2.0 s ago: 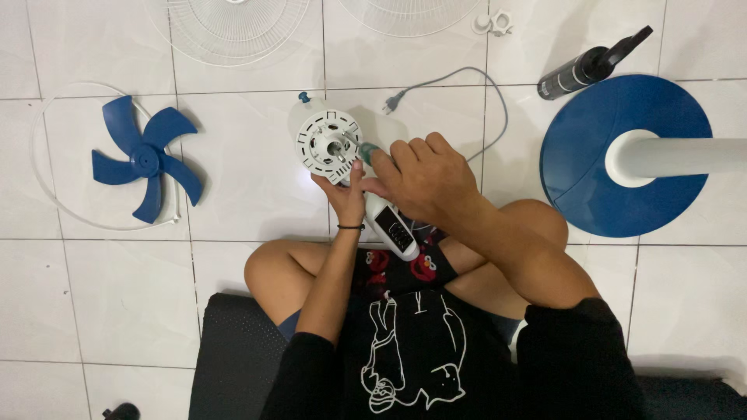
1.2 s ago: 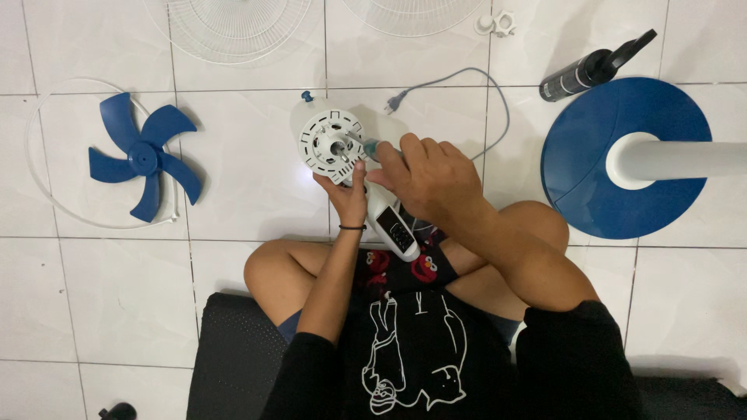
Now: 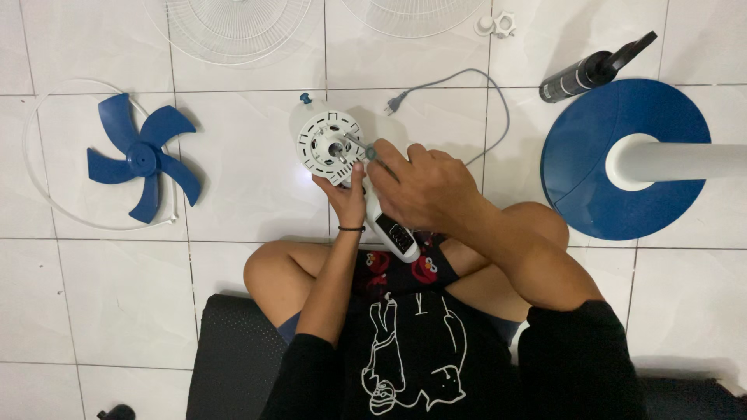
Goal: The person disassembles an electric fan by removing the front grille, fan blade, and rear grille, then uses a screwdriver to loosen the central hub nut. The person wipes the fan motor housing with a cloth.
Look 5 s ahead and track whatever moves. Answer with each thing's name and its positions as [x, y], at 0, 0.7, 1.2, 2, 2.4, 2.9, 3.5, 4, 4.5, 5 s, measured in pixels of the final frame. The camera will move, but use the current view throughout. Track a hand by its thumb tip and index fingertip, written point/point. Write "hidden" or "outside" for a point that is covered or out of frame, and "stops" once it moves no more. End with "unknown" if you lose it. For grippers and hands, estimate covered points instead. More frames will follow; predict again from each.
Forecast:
white fan motor unit with control panel: [343, 167] [343, 168] [343, 167] [347, 167] [347, 167] [359, 163] [357, 161] [358, 162] [354, 163] [315, 173]
green-handled screwdriver: [370, 153] [369, 153] [367, 153] [374, 153] [376, 156] [384, 152] [380, 156] [372, 153] [372, 153] [463, 122]
left hand: [358, 167]/[326, 160] [358, 165]/[325, 158] [358, 165]/[323, 158] [360, 167]/[326, 158] [350, 169]/[325, 158] [354, 171]/[329, 154] [351, 172]/[331, 154] [368, 168]/[333, 152] [359, 167]/[332, 152] [337, 175]/[321, 171]
right hand: [387, 180]/[383, 163] [399, 181]/[383, 169] [375, 180]/[380, 156] [389, 177]/[379, 164] [384, 170]/[391, 171] [390, 164]/[394, 164] [392, 181]/[386, 169] [392, 181]/[379, 167] [382, 184]/[376, 163] [472, 136]/[487, 136]

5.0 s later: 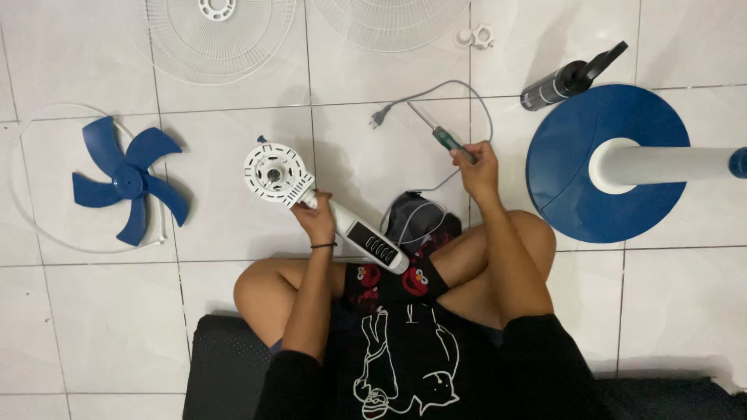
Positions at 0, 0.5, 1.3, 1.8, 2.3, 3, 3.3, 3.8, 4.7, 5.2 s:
white fan motor unit with control panel: [299, 190] [303, 180] [304, 180] [305, 171] [319, 171] [327, 168] [321, 171] [320, 204] [322, 202] [306, 211]
green-handled screwdriver: [441, 135] [428, 127] stops
left hand: [321, 192]/[304, 188] [326, 179]/[309, 177] [329, 180]/[305, 179] [336, 177]/[310, 172] [322, 194]/[255, 165] [326, 182]/[274, 138] [317, 190]/[272, 143] [326, 214]/[258, 188] [327, 210]/[268, 188] [318, 217]/[250, 193]
right hand: [451, 148]/[465, 148] [435, 150]/[449, 141] [475, 48]/[478, 43] [457, 76]/[461, 70] [388, 179]/[389, 175] [384, 193]/[385, 189] [383, 193]/[384, 190] [373, 202]/[373, 195] [316, 219]/[319, 214] [318, 208]/[314, 203]

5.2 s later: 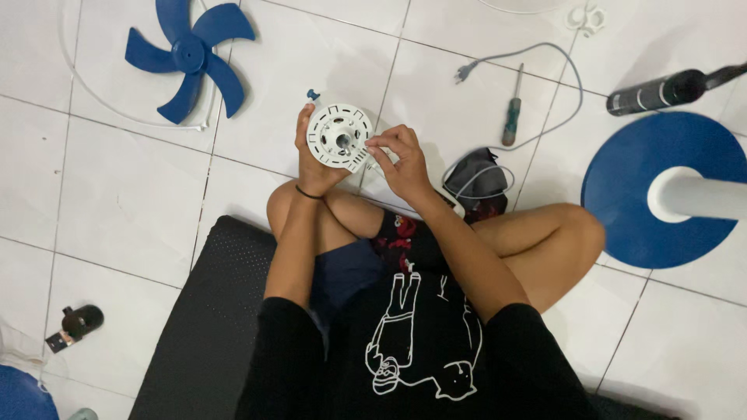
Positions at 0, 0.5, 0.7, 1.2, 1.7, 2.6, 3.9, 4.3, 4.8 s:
green-handled screwdriver: [515, 106] [515, 106] [515, 106] [515, 106] [515, 106] [535, 107] [352, 166] [350, 165] [344, 163]
right hand: [370, 151]/[369, 144] [365, 152]/[364, 144] [363, 152]/[361, 144] [359, 148]/[360, 142] [360, 145]/[360, 140] [521, 134]/[540, 127] [393, 185]/[390, 169] [392, 181]/[384, 168] [387, 182]/[376, 171]

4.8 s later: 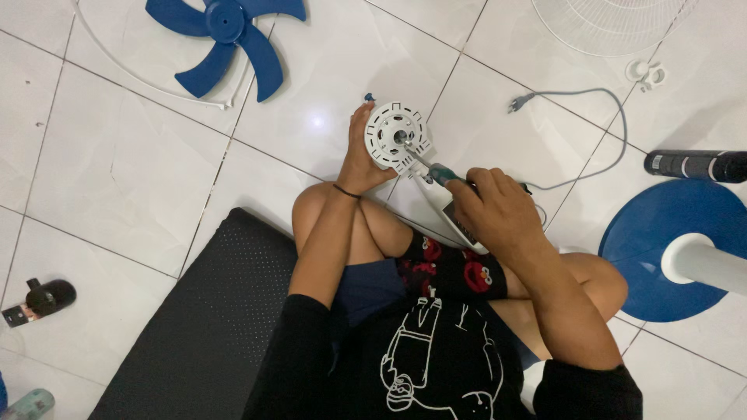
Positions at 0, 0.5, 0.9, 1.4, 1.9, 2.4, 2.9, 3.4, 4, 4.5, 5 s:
green-handled screwdriver: [440, 174] [443, 158] [469, 164] [494, 177] [490, 192] [485, 206] [488, 216] [485, 215] [474, 188] [442, 167] [446, 165]
small metal screw: hidden hidden hidden hidden hidden [410, 181] [406, 194] [406, 196] hidden hidden hidden
left hand: [404, 166]/[369, 110] [404, 167]/[368, 112] [401, 164]/[367, 106] [392, 162]/[343, 102] [397, 182]/[380, 150] [402, 183]/[412, 178] [402, 194]/[409, 190] [403, 197]/[409, 193] [384, 181]/[363, 151] [404, 176]/[361, 116] [404, 177]/[355, 114]
right hand: [458, 196]/[453, 183] [452, 176]/[464, 164] [480, 185]/[495, 170] [505, 192]/[520, 183] [511, 209]/[523, 199] [511, 225]/[523, 214] [509, 236]/[525, 223] [501, 241]/[517, 229] [493, 218]/[505, 202] [460, 199]/[466, 180] [460, 195]/[467, 175]

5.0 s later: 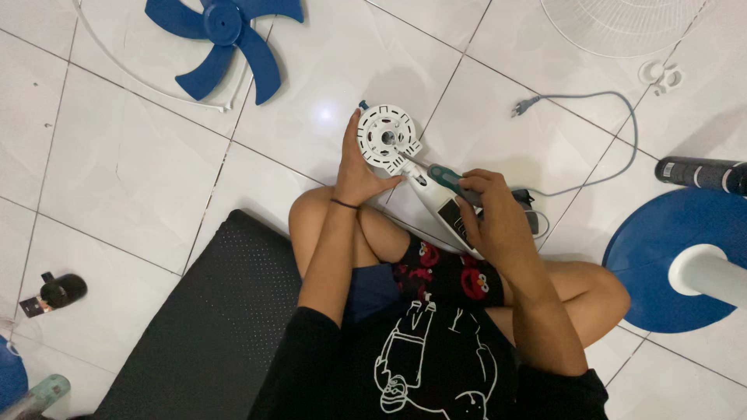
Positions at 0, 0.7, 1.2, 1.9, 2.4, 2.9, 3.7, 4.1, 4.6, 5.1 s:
white fan motor unit with control panel: [400, 156] [398, 159] [398, 159] [391, 162] [390, 160] [391, 162] [396, 166] [429, 242] [519, 259] [576, 206]
green-handled screwdriver: [439, 174] [435, 180] [431, 176] [402, 171] [408, 166] [404, 165] [420, 174] [457, 248] [519, 275] [532, 216]
left hand: [403, 178]/[354, 113] [398, 171]/[354, 114] [400, 169]/[356, 110] [399, 171]/[357, 113] [401, 170]/[356, 111] [399, 168]/[355, 111] [395, 172]/[353, 116] [403, 240]/[396, 181] [451, 239]/[490, 197] [467, 168]/[525, 111]
right hand: [457, 199]/[465, 180] [452, 205]/[462, 187] [445, 203]/[453, 183] [392, 193]/[406, 179] [405, 183]/[417, 170] [410, 185]/[405, 172] [420, 195]/[423, 183] [470, 271]/[476, 256] [528, 304]/[546, 298] [530, 250]/[560, 243]

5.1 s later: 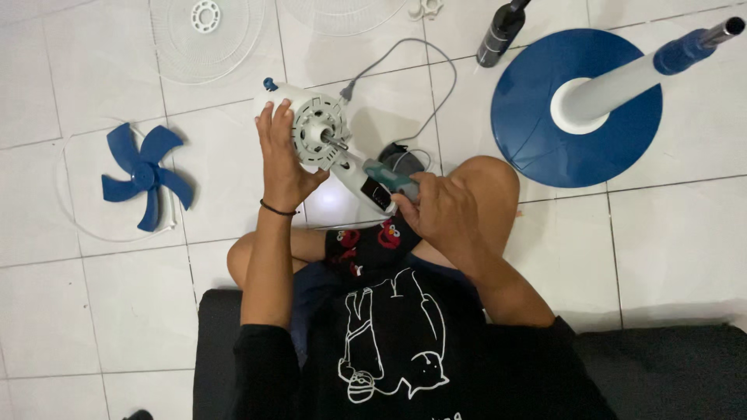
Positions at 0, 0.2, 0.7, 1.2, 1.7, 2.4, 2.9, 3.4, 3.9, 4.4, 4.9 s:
green-handled screwdriver: [375, 169] [370, 172] [355, 169] stops
left hand: [330, 168]/[291, 109] [329, 170]/[292, 115] [324, 168]/[284, 115] stops
right hand: [397, 195]/[415, 174] [392, 207]/[407, 176] [381, 198]/[399, 173] [379, 198]/[389, 178] [374, 191]/[375, 172] [381, 191]/[393, 167] [380, 191]/[383, 171] [377, 187]/[385, 168] [375, 186]/[383, 169] [376, 188]/[388, 165] [375, 191]/[385, 171]

